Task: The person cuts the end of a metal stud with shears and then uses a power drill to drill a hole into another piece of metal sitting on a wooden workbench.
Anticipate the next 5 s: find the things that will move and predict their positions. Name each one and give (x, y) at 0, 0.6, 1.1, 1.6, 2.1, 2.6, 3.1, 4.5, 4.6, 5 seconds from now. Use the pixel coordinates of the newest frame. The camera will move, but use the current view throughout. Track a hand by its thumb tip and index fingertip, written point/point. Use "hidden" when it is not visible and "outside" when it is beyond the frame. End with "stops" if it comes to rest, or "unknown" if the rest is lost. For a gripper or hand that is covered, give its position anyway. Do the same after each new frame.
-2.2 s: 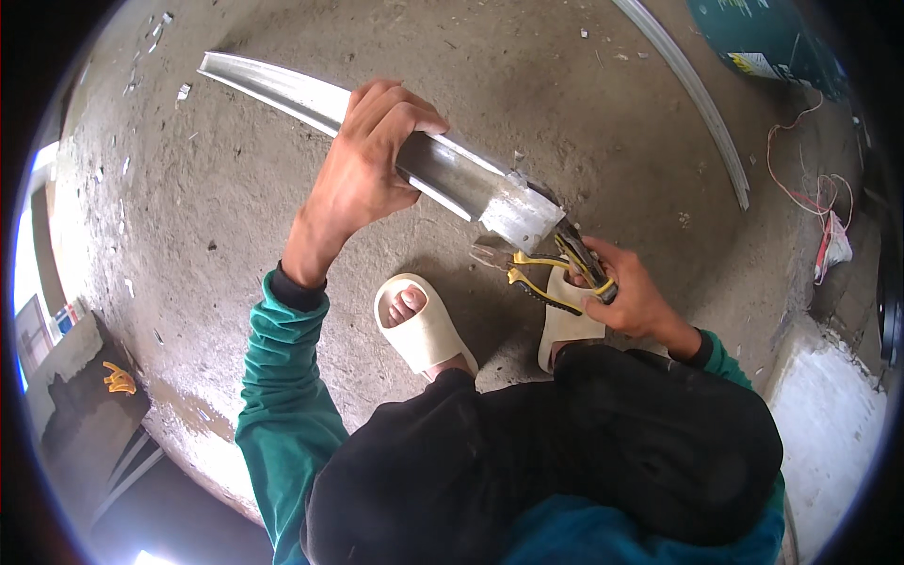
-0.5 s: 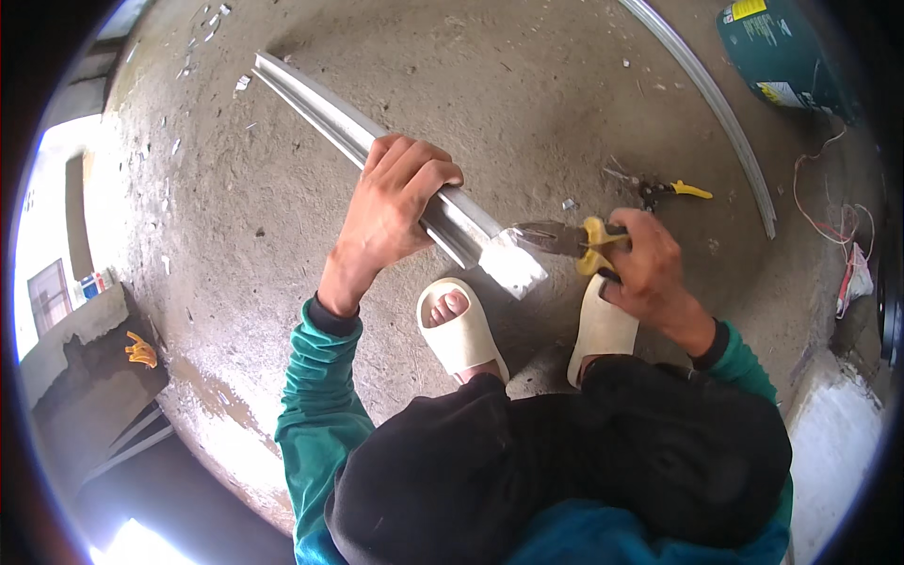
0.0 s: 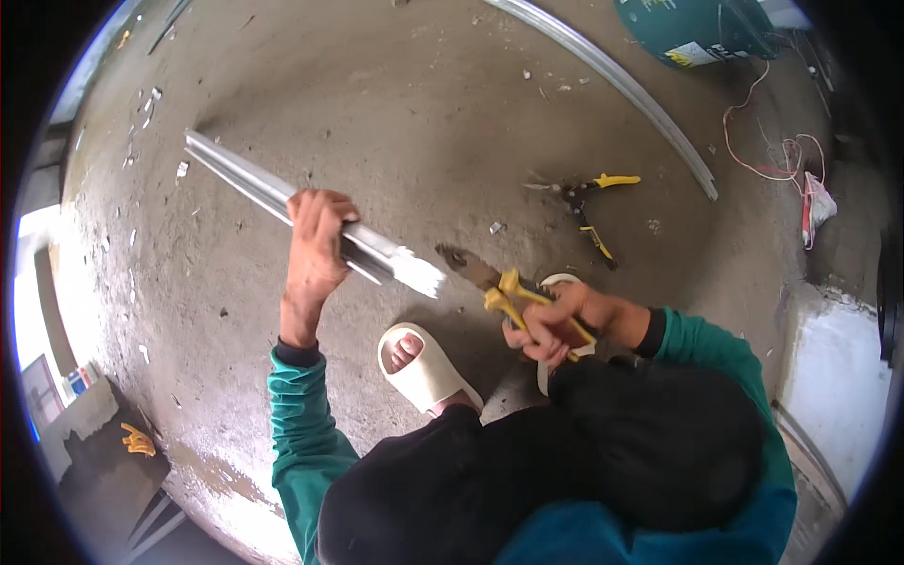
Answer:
silver metal stud: (304, 215) (297, 209) (298, 206) (309, 197) (298, 205) (298, 205) (298, 205) (165, 505) (149, 485) (45, 357)
yellow and black tin snips: (576, 195) (576, 195) (576, 195) (586, 202) (515, 249) (515, 256) (547, 154) hidden hidden hidden
yellow-handled pliers: (506, 290) (572, 149) (571, 120) (571, 120) (571, 120) (571, 120) (571, 120) (824, 335) hidden hidden
left hand: (361, 236)/(358, 223) (351, 233)/(351, 206) (358, 237)/(366, 208) (408, 246)/(417, 200) (520, 245)/(521, 233) (511, 264)/(493, 239) (388, 254)/(387, 207) (143, 501)/(137, 493) (125, 479)/(117, 469) unknown
right hand: (534, 326)/(537, 333) (575, 174)/(581, 159) (578, 251)/(591, 181) (598, 233)/(601, 183) (541, 290)/(521, 270) (559, 293)/(514, 280) (556, 188)/(572, 165) (822, 376)/(824, 352) unknown

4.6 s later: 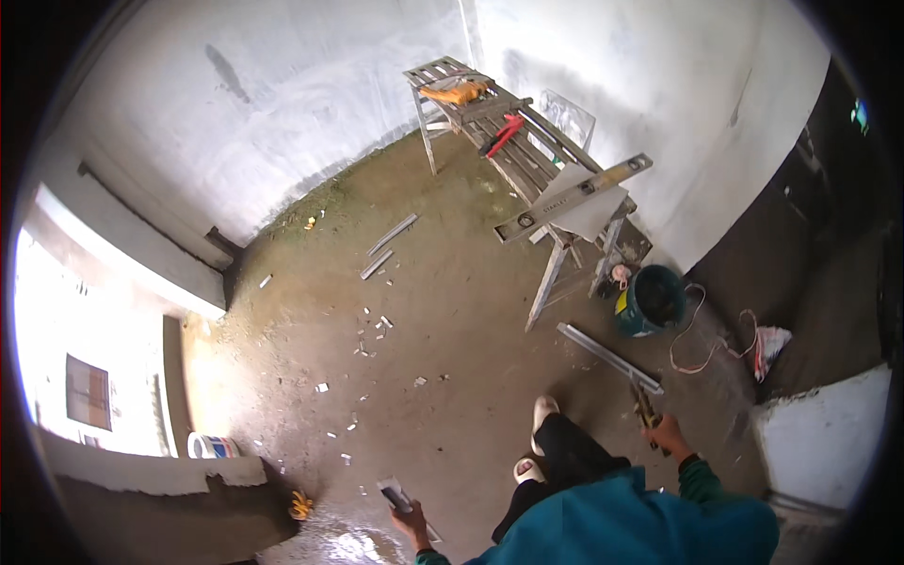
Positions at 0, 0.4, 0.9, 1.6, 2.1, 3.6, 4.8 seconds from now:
silver metal stud: (405, 507) (360, 442) (338, 357) (325, 229) (340, 196) (337, 139) (363, 121)
yellow and black tin snips: (650, 415) (587, 258) (550, 171) (568, 200) (562, 228) (545, 180) (545, 180)
yellow-handled pliers: (643, 418) (577, 268) (549, 183) (563, 208) (554, 233) (539, 180) (539, 180)
left hand: (412, 497)/(397, 496) (370, 427)/(361, 428) (348, 341)/(333, 344) (337, 225)/(335, 215) (349, 190)/(352, 181) (334, 131)/(337, 124) (373, 110)/(375, 112)
right hand: (642, 428)/(652, 420) (577, 285)/(584, 283) (544, 191)/(563, 195) (549, 226)/(569, 223) (538, 249)/(573, 243) (428, 166)/(433, 161) (436, 153)/(445, 151)

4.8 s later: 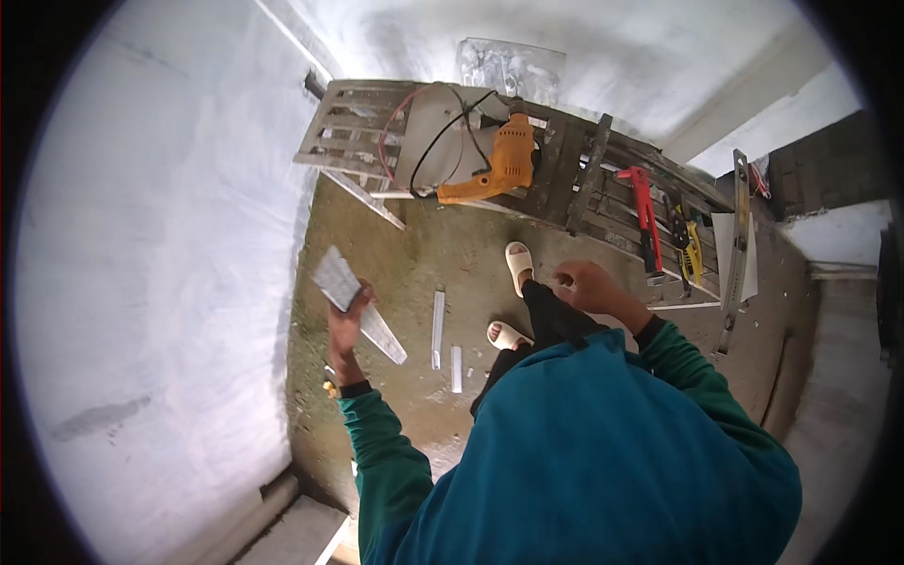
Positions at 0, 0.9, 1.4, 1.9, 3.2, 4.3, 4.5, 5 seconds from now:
silver metal stud: (360, 311) (364, 356) (342, 341) (317, 225) (339, 179) (332, 201) stops
orange power drill: (510, 161) (509, 167) (581, 113) (602, 76) (394, 50) (388, 116) (388, 117) (379, 122)
left hand: (366, 288)/(364, 282) (364, 325)/(361, 328) (343, 297)/(326, 300) (328, 204)/(296, 198) (374, 136)/(354, 122) (375, 110)/(389, 138) (380, 112)/(394, 135) (366, 115)/(382, 143)
right hand: (556, 289)/(556, 272) (491, 154)/(530, 141) (554, 119)/(590, 93) (575, 104)/(609, 47) (433, 86)/(435, 28) (384, 133)/(377, 108) (387, 132)/(379, 107) (388, 146)/(401, 142)

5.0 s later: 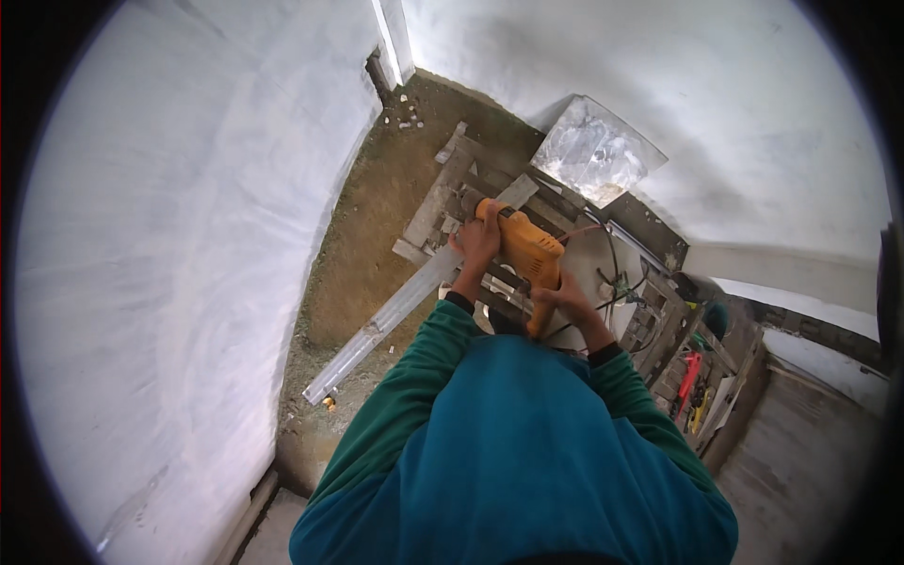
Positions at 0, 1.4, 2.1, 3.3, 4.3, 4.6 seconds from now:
silver metal stud: (421, 285) (415, 333) (403, 369) (410, 380) stops
orange power drill: (528, 249) (584, 251) (573, 263) (547, 295) (551, 288) (556, 286)
left hand: (492, 199)/(486, 223) (468, 293)/(470, 257) (444, 343)/(447, 307) (448, 347)/(443, 304) stops
right hand: (533, 288)/(534, 268) (610, 303)/(609, 293) (609, 313)/(609, 299) (584, 337)/(586, 317) (588, 327)/(592, 312) (593, 326)/(600, 313)

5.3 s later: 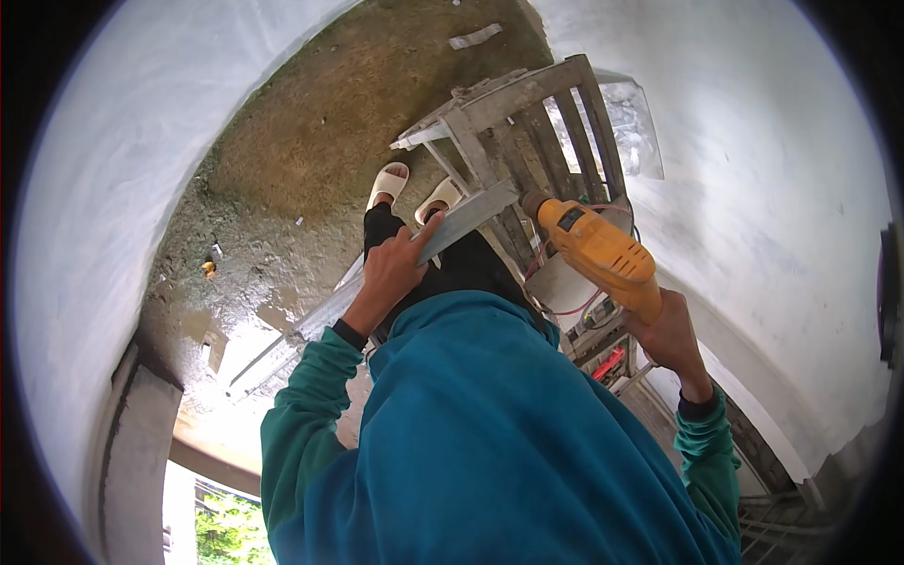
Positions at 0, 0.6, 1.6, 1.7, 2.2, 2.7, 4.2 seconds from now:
right hand: (628, 309)/(629, 300) (631, 313)/(631, 303) (642, 297)/(643, 294) (641, 296)/(643, 292) (638, 309)/(637, 297) (632, 306)/(631, 295) (636, 302)/(636, 291)

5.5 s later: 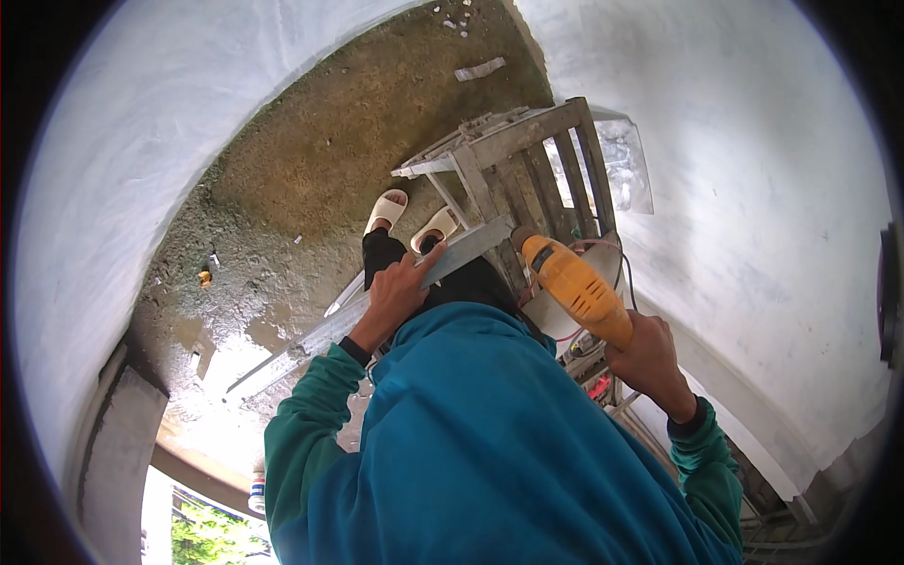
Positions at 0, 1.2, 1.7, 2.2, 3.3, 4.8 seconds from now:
silver metal stud: (363, 307) (362, 303) (362, 303) (362, 303) (363, 304) (382, 298)
orange power drill: (573, 284) (564, 290) (564, 291) (573, 285) (573, 284) (607, 308)
right hand: (616, 337)/(615, 326) (600, 346)/(607, 331) (602, 349)/(607, 333) (609, 341)/(615, 325) (607, 342)/(614, 327) (629, 364)/(633, 348)

